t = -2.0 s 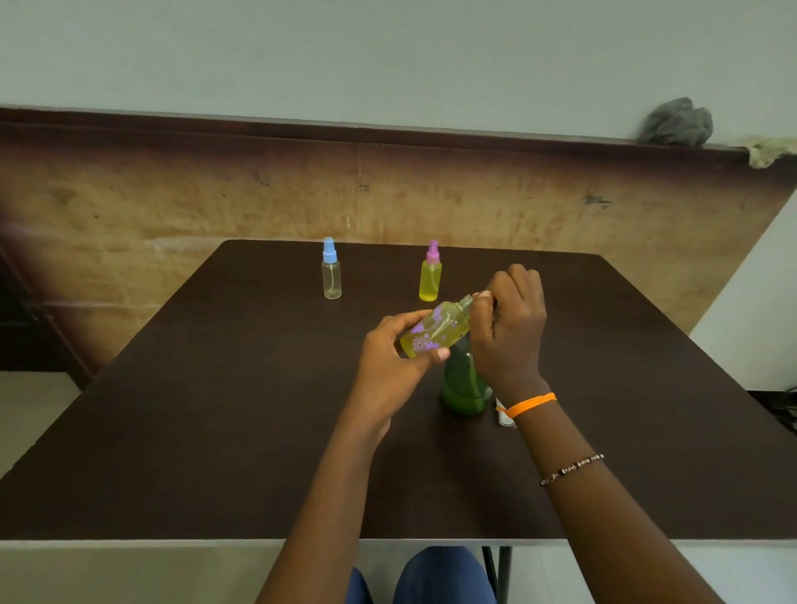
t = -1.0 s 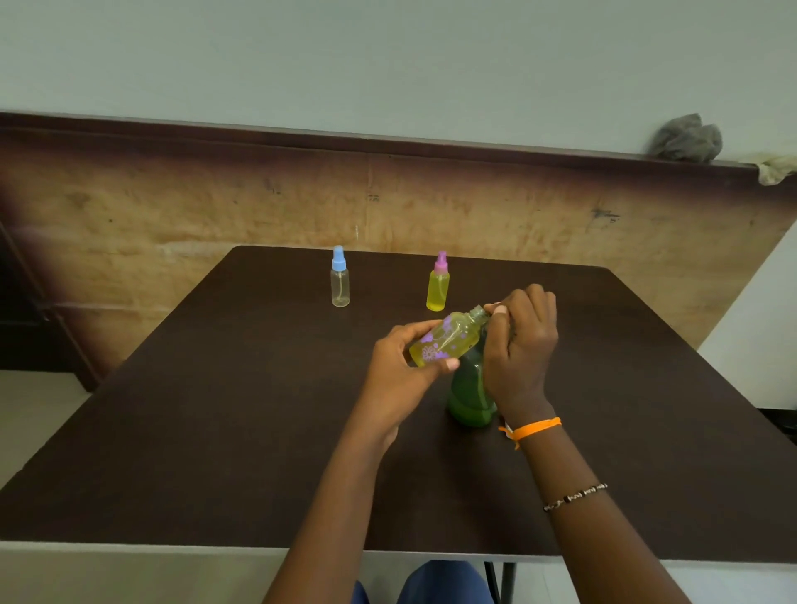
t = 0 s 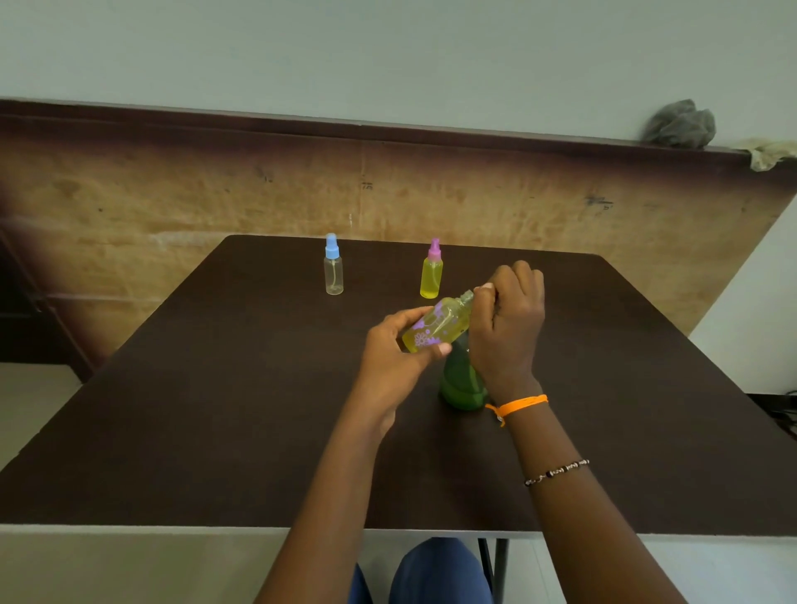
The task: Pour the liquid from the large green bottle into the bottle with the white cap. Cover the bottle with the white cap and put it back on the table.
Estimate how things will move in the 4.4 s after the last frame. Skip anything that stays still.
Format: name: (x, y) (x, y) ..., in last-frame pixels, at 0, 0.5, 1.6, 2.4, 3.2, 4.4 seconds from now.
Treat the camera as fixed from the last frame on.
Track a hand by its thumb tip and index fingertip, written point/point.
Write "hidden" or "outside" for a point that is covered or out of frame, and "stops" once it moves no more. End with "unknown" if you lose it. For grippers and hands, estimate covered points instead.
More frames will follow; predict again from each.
small clear bottle with purple print: (438, 324) (437, 324) (438, 329) (440, 328) (437, 344) (412, 330)
white spray cap with tube: (501, 410) (501, 410) (501, 410) (501, 410) (501, 410) (576, 290)
left hand: (449, 347)/(437, 308) (448, 347)/(435, 308) (448, 351)/(435, 313) (451, 351)/(441, 313) (445, 367)/(436, 333) (428, 353)/(409, 308)
right hand: (495, 284)/(487, 302) (495, 282)/(486, 300) (493, 292)/(482, 313) (496, 285)/(486, 306) (533, 294)/(510, 275) (546, 289)/(567, 262)

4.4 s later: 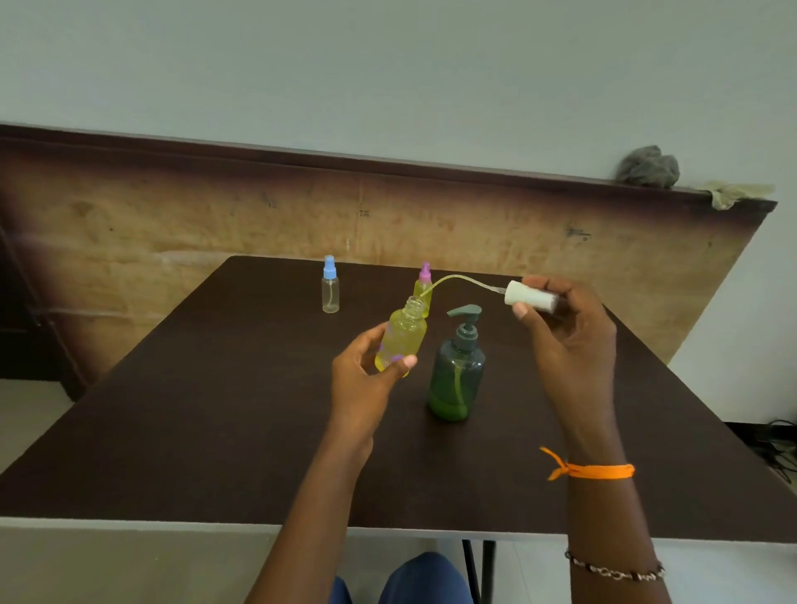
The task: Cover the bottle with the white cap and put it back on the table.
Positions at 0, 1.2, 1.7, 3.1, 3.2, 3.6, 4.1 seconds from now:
small clear bottle with purple print: (401, 339) (388, 333) (380, 341) (389, 317) (388, 311) (372, 301) (371, 312)
white spray cap with tube: (530, 296) (414, 278) (396, 283) (412, 268) (402, 245) (396, 241) (383, 251)
left hand: (415, 360)/(398, 320) (396, 354)/(383, 320) (386, 352)/(383, 318) (398, 327)/(387, 294) (398, 319)/(392, 294) (384, 309)/(372, 273) (378, 315)/(382, 297)
right hand: (516, 302)/(531, 278) (422, 290)/(404, 276) (405, 303)/(376, 294) (394, 263)/(413, 275) (389, 258)/(387, 257) (369, 243)/(389, 259) (368, 251)/(371, 272)

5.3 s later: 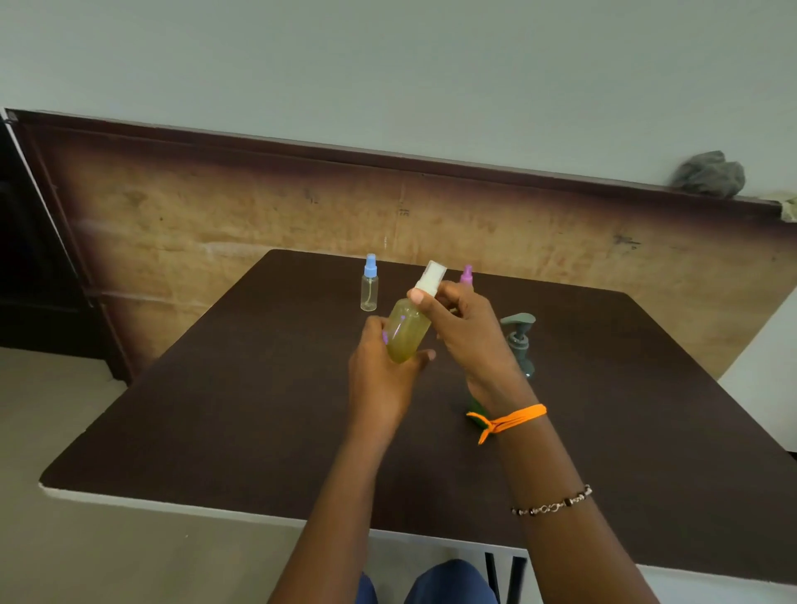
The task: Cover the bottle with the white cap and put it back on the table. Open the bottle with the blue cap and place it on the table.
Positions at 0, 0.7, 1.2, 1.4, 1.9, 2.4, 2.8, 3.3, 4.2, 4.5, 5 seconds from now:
small clear bottle with purple print: (407, 328) (404, 302) (409, 299) stops
white spray cap with tube: (430, 279) (412, 274) stops
slim clear bottle: (369, 294) (369, 294) (369, 294) (369, 294) (362, 293) (391, 289) (432, 321) (451, 326) (455, 327) (453, 326) (459, 332)
blue spray cap with tube: (371, 265) (371, 265) (371, 265) (371, 265) (374, 263) (417, 248) (464, 266) (492, 273) (491, 263) (478, 261) (589, 215)
left hand: (431, 344)/(405, 332) (365, 319)/(364, 303) (364, 311)/(365, 295) (359, 306)/(360, 290) (346, 305)/(346, 284) (405, 305)/(387, 286) (450, 346)/(435, 329) (464, 351)/(453, 321) (454, 338)/(463, 322) (441, 331)/(451, 324) (441, 341)/(453, 336)
right hand: (412, 292)/(412, 307) (394, 303)/(410, 288) (400, 297)/(422, 280) (382, 289)/(390, 279) (358, 281)/(370, 275) (396, 256)/(401, 262) (451, 258)/(431, 282) (464, 280)/(475, 260) (463, 266)/(493, 253) (470, 257)/(473, 251) (585, 211)/(575, 215)

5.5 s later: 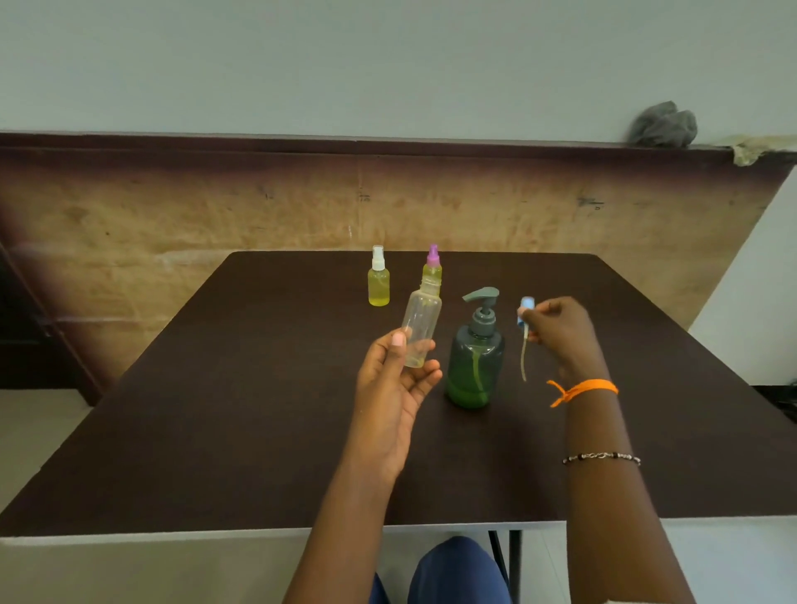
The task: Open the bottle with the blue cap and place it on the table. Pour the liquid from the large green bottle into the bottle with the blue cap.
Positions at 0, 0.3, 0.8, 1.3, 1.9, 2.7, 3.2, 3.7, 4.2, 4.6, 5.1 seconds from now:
slim clear bottle: (420, 324) (418, 328) (418, 335) (424, 341) (434, 339) (435, 317) stops
blue spray cap with tube: (526, 311) (505, 363) (501, 373) hidden hidden hidden hidden hidden hidden hidden hidden
left hand: (402, 332)/(418, 327) (401, 335)/(416, 332) (403, 340)/(414, 338) (409, 345)/(418, 342) (422, 343)/(423, 337) (423, 323)/(421, 307) stops
right hand: (520, 310)/(533, 314) (500, 352)/(507, 357) (499, 358)/(506, 364) (525, 325)/(520, 331) (512, 310)/(483, 286) (499, 302)/(480, 294) (502, 296)/(482, 296) (498, 295)/(479, 299) (503, 297)/(479, 293) (500, 288)/(481, 299) (503, 291)/(483, 299)

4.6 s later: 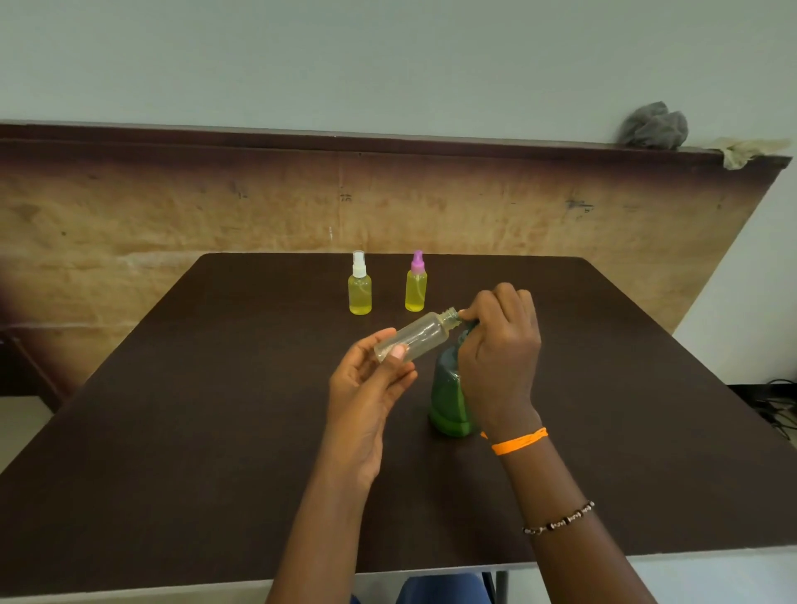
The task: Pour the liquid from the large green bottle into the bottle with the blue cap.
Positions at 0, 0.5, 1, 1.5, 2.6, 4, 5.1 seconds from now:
left hand: (402, 345)/(398, 327) (403, 348)/(399, 330) (403, 347)/(398, 329) (404, 348)/(400, 330) (392, 355)/(385, 321) (385, 348)/(385, 327) (387, 347)/(387, 331)
right hand: (490, 307)/(469, 318) (492, 310)/(471, 318) (484, 312)/(471, 323) (474, 320)/(471, 327) (495, 320)/(471, 328) (475, 324)/(469, 334) (467, 325)/(469, 332)

